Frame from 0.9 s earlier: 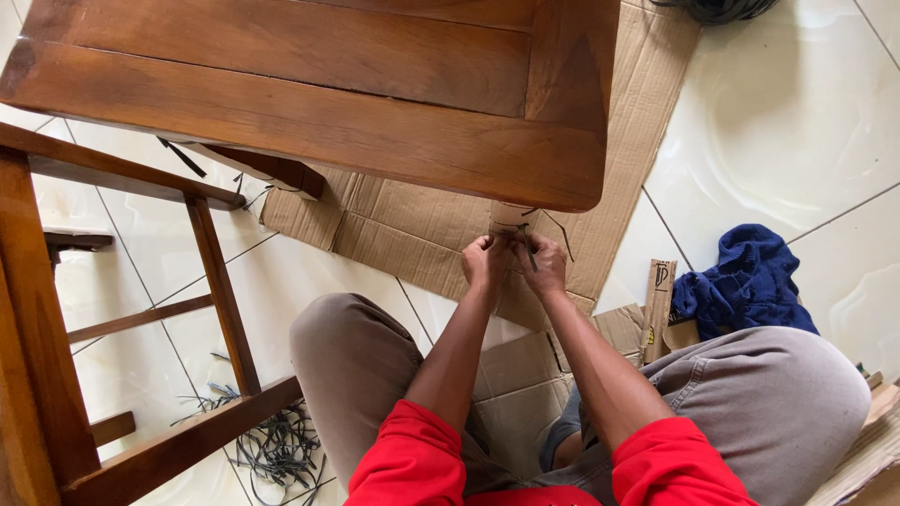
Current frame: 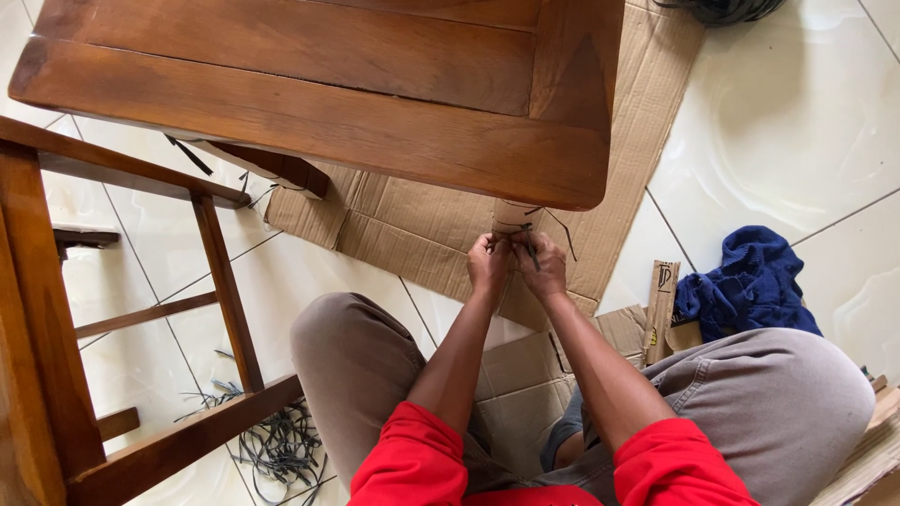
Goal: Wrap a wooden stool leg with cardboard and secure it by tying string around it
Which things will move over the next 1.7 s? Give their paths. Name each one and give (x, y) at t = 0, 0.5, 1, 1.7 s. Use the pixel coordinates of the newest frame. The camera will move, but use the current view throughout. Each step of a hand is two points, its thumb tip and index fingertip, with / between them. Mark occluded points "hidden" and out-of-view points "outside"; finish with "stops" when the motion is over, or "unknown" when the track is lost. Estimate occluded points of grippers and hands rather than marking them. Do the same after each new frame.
right hand: (516, 242)/(513, 236) (517, 246)/(515, 241) (521, 238)/(523, 235) (540, 229)/(547, 228)

